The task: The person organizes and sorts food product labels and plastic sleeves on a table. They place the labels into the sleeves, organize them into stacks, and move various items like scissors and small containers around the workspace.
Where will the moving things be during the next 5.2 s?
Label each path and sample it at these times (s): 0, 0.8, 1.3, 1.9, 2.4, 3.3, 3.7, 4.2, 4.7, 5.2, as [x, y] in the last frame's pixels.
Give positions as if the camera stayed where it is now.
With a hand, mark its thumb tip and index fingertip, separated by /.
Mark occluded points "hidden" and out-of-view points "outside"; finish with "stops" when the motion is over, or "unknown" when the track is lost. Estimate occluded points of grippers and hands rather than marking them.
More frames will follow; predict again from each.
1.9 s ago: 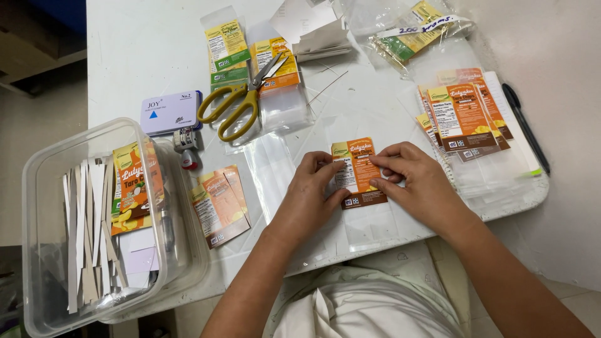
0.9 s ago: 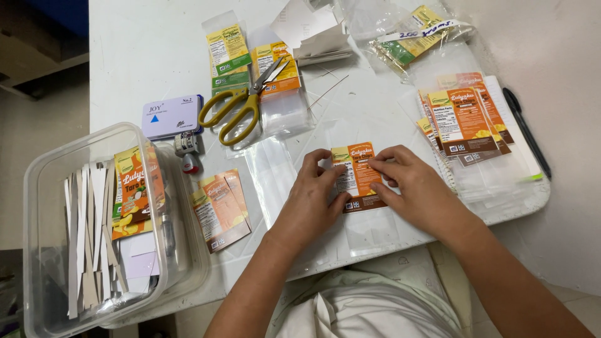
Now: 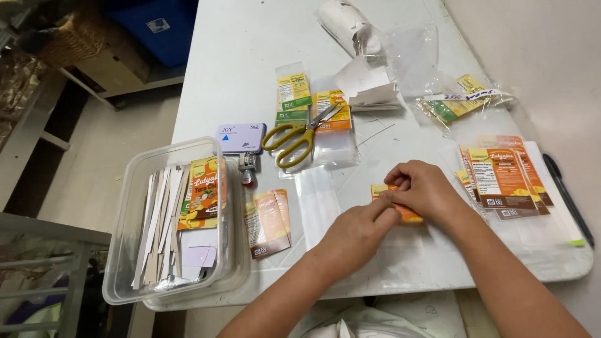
orange nutrition label: [398, 205] [381, 209] [407, 205] [413, 193] [517, 166] [500, 180] stops
clear plastic sleeve: [402, 237] [388, 230] [414, 228] [418, 203] [517, 184] [509, 212] stops
orange nutrition label: [267, 223] [267, 223] [267, 223] [267, 223] [267, 223] [264, 224] [263, 223] [340, 216] [402, 239] [419, 254]
clear plastic sleeve: [317, 203] [317, 203] [317, 203] [317, 203] [317, 203] [311, 227] [390, 215] [385, 212] [393, 195] [393, 195]
white label backing sheet: hidden [414, 286] [370, 73] [358, 78] stops
left hand: [374, 226]/[386, 223] [395, 251]/[402, 253] [357, 83]/[355, 65] [294, 246]/[275, 217] [289, 254]/[281, 237] [278, 257]/[280, 238] [273, 257]/[281, 234] [332, 261]/[355, 238] [374, 216]/[376, 207] [390, 225]/[393, 224]
right hand: [388, 195]/[387, 187] [391, 216]/[380, 187] [410, 248]/[411, 183] [423, 223]/[415, 179] [533, 184]/[524, 144] [343, 263]/[331, 251] [457, 227]/[431, 219] [405, 274]/[391, 234] [401, 219]/[388, 223] [393, 226]/[396, 219]

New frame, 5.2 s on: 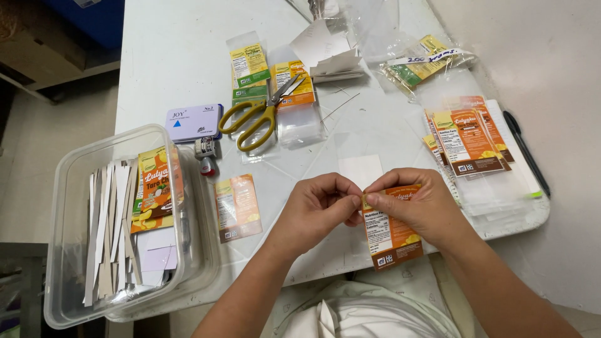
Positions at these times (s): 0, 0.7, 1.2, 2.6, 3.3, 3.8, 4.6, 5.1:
orange nutrition label: [392, 228] [396, 222] [396, 222] [404, 227] [403, 227] [405, 226] [403, 225] [380, 187]
left hand: [360, 201]/[363, 200] [362, 200]/[361, 202] [359, 205]/[359, 202] [362, 204]/[369, 211] [361, 206]/[363, 209] [360, 207]/[364, 211] [364, 206]/[365, 210] [347, 199]/[348, 203]
right hand: [364, 202]/[366, 194] [367, 202]/[367, 197] [372, 205]/[368, 199] [373, 209]/[372, 201] [372, 210]/[371, 203] [372, 210]/[371, 202] [374, 210]/[371, 204] [369, 191]/[408, 139]

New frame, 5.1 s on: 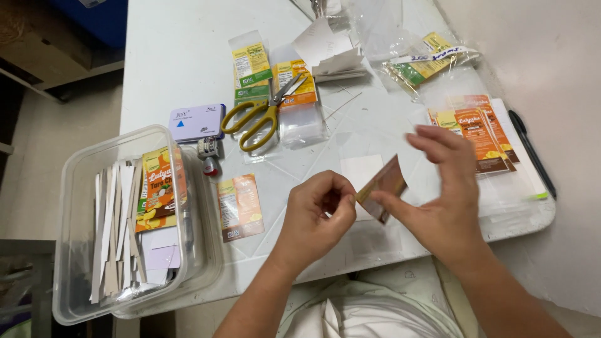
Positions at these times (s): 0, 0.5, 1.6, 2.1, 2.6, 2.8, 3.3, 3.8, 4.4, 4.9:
orange nutrition label: [381, 189] [346, 178] [385, 175] [377, 216] [367, 172] [367, 181] stops
white label backing sheet: hidden [345, 170] [387, 175] hidden hidden hidden hidden hidden hidden hidden
left hand: [349, 199]/[350, 203] [363, 210]/[365, 213] [359, 192]/[362, 175] [360, 205]/[364, 199] [347, 179]/[351, 171] [351, 203]/[350, 182] [352, 205]/[350, 184] [353, 204]/[351, 183] [355, 203]/[352, 178] [354, 203]/[353, 177]
right hand: [372, 192]/[412, 139] [376, 203]/[374, 181] [397, 194]/[386, 167] [375, 200]/[379, 200] [378, 181]/[387, 164] [378, 194]/[381, 174] [380, 198]/[382, 178] [380, 198]/[382, 178] [382, 198]/[381, 173] [381, 197]/[379, 173]

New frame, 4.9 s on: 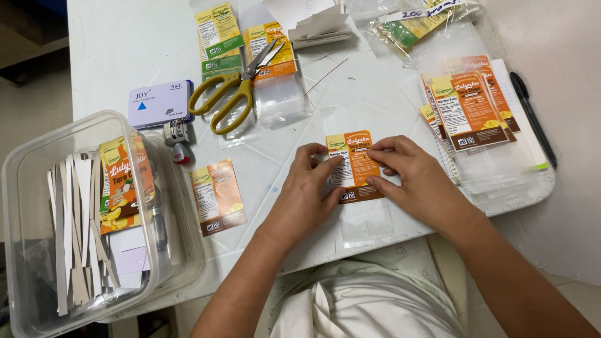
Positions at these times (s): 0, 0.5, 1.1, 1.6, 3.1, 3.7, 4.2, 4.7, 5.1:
orange nutrition label: [355, 167] [355, 176] [360, 158] [346, 163] [458, 113] [464, 117] stops
clear plastic sleeve: [362, 209] [365, 211] [364, 191] [354, 194] [467, 140] [477, 157] stops
white label backing sheet: hidden hidden hidden [367, 279] outside hidden hidden hidden hidden
bunch of white backing papers: [317, 25] [317, 25] [317, 25] [317, 25] [321, 1] [347, 50] [332, 64] [227, 91] [248, 98]
left hand: [341, 189]/[339, 159] [339, 192]/[338, 166] [343, 174]/[343, 172] [330, 285]/[335, 276] [305, 36]/[306, 33] [332, 75]/[323, 44] [323, 102]/[303, 44] [232, 105]/[221, 70] [253, 110]/[240, 99]
right hand: [371, 179]/[368, 153] [346, 148]/[346, 138] [343, 148]/[347, 139] [330, 179]/[332, 145] [475, 94]/[480, 55] [332, 57]/[335, 24] [299, 65]/[296, 65] [291, 22]/[295, 17] outside

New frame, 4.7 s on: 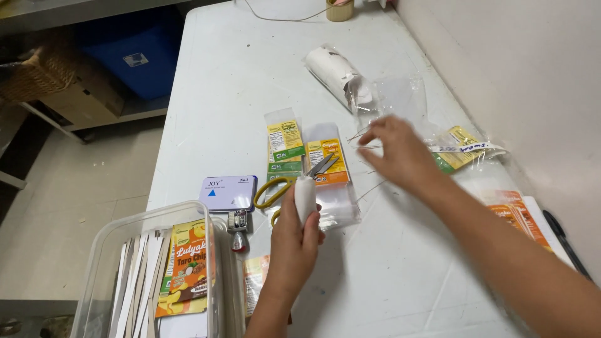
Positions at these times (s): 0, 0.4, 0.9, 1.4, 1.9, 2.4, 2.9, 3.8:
bunch of white backing papers: [305, 200] [318, 206] [305, 204] [487, 293] outside hidden hidden hidden
clear bag of paper scraps: [341, 80] [338, 75] [377, 72] [417, 260] [442, 295] [455, 294] [470, 292] [524, 311]
left hand: [312, 215]/[303, 184] [326, 219]/[313, 207] [314, 219]/[302, 197] [449, 316]/[459, 237] outside outside outside outside
right hand: [359, 151]/[362, 146] [370, 108]/[360, 83] [422, 21]/[448, 32] [461, 275]/[445, 257] outside/[450, 249] outside outside/[503, 308] outside/[544, 263]

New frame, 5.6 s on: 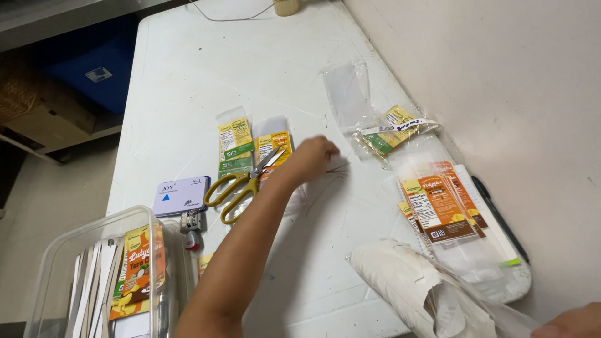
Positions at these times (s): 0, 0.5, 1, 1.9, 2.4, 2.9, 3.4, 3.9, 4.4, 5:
clear bag of paper scraps: hidden hidden [444, 305] [458, 315] [439, 303] [479, 328] [439, 282] [440, 276] [441, 278] [437, 316]
thin paper trimmings: [335, 169] [334, 173] [335, 173] [341, 180] [466, 97] [458, 175] [454, 215] hidden hidden hidden
left hand: [325, 154]/[336, 152] [315, 133]/[322, 128] [325, 186]/[319, 186] [324, 191]/[325, 191] [432, 184]/[425, 208] [458, 282]/[451, 291] [427, 214]/[461, 233] [296, 184]/[299, 179] [358, 121]/[352, 128] [455, 291]/[473, 276]

